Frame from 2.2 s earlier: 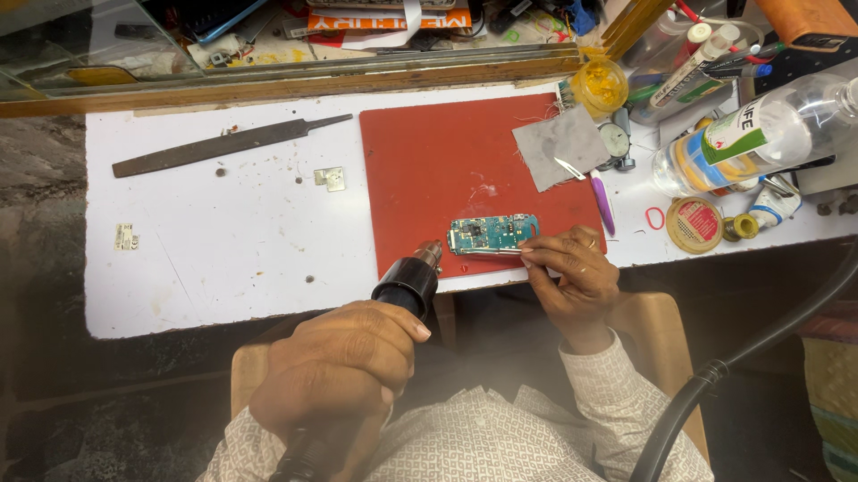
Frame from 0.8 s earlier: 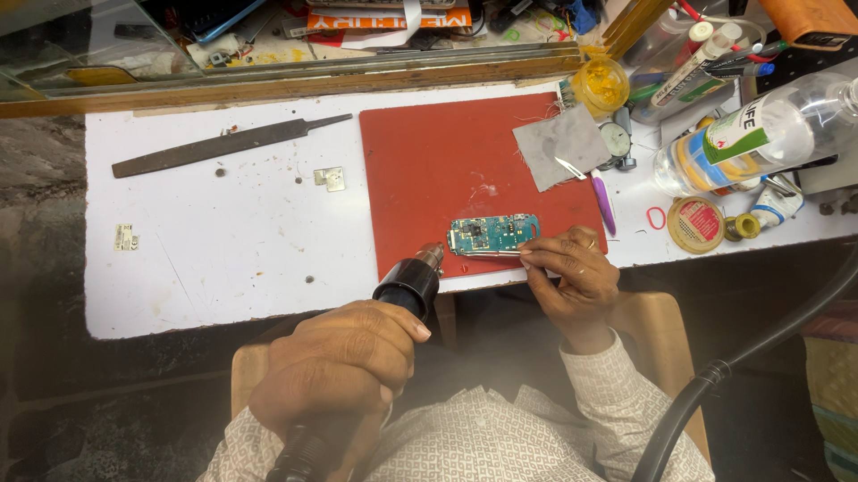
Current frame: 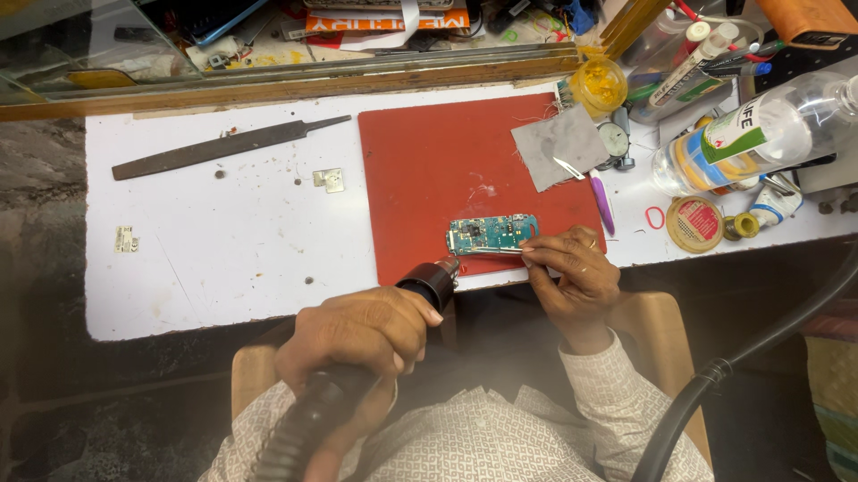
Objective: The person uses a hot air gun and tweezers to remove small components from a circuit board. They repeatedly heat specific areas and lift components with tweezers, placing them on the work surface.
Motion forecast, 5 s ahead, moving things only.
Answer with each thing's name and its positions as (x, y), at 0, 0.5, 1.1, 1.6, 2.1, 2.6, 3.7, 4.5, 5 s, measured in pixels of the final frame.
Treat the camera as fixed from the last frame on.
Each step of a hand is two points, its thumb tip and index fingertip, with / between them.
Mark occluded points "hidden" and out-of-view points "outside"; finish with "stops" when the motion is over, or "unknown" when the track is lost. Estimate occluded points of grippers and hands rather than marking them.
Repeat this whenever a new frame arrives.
left hand: (393, 382)/(392, 367) (407, 358)/(388, 361) (382, 395)/(387, 364) (397, 371)/(390, 363) (392, 365)/(388, 360) (400, 356)/(388, 362) (402, 359)/(387, 361) (388, 377)/(385, 362) (386, 380)/(382, 361)

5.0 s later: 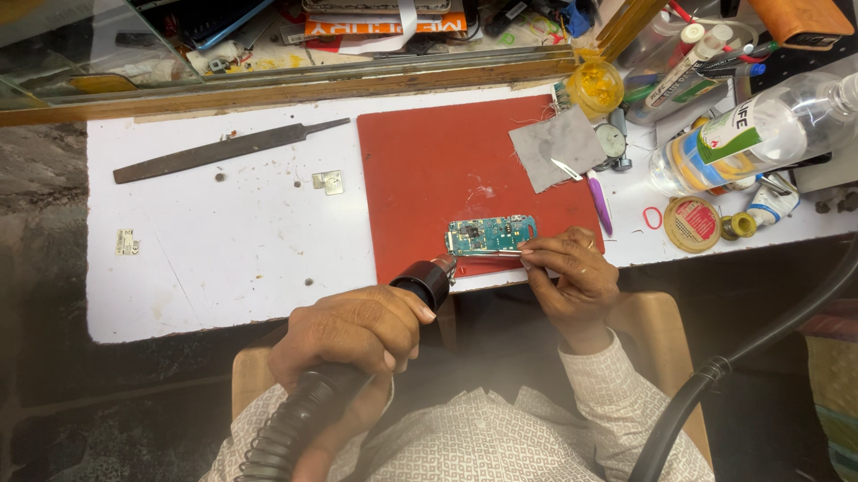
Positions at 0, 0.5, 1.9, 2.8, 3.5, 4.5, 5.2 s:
black hot air gun: (416, 291) (418, 293) (422, 297) (430, 299) (435, 306) hidden outside
curved metal tweezers: (512, 253) (513, 251) (545, 256) (569, 268) (568, 267) (709, 315) outside
left hand: (385, 378)/(381, 361) (385, 379)/(383, 363) (414, 346)/(390, 363) (383, 363)/(390, 341) (376, 377)/(392, 352) outside outside
right hand: (524, 254)/(529, 254) (525, 253)/(531, 252) (554, 263)/(563, 261) (584, 276)/(592, 273) (582, 275)/(591, 272) (712, 330)/(721, 307) outside

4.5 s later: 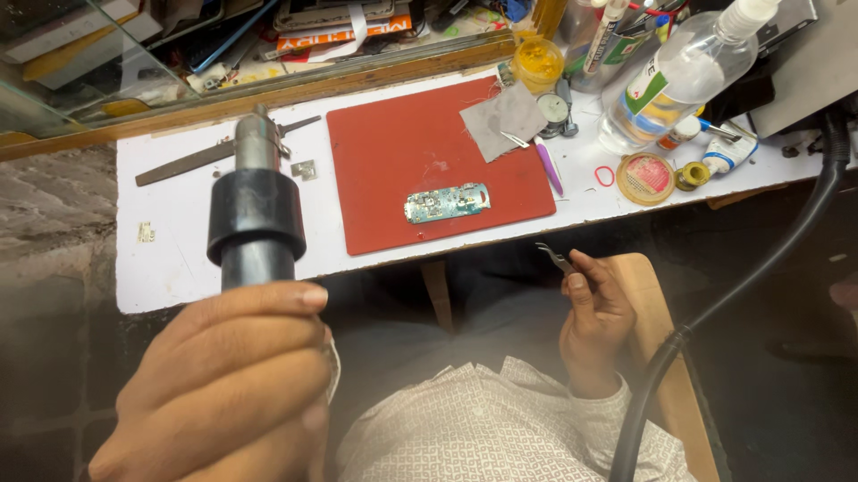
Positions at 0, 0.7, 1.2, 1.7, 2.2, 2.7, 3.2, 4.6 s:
black hot air gun: (257, 248) (516, 82) (706, 196) outside (855, 41) (832, 57) (828, 32) hidden
curved metal tweezers: (563, 265) (685, 314) (841, 377) (853, 202) outside (832, 127) hidden (443, 199)
left hand: (340, 351)/(303, 405) (618, 172)/(609, 160) (781, 264)/(792, 258) (569, 338)/(585, 308) (350, 371)/(328, 344) (353, 368)/(329, 345) (352, 363)/(324, 343) (343, 234)/(341, 229)
right hand: (568, 276)/(571, 256) (678, 441)/(684, 402) (738, 354)/(784, 316) outside (839, 97)/(829, 108) (810, 110)/(792, 127) (853, 134)/(836, 138) (447, 206)/(445, 189)

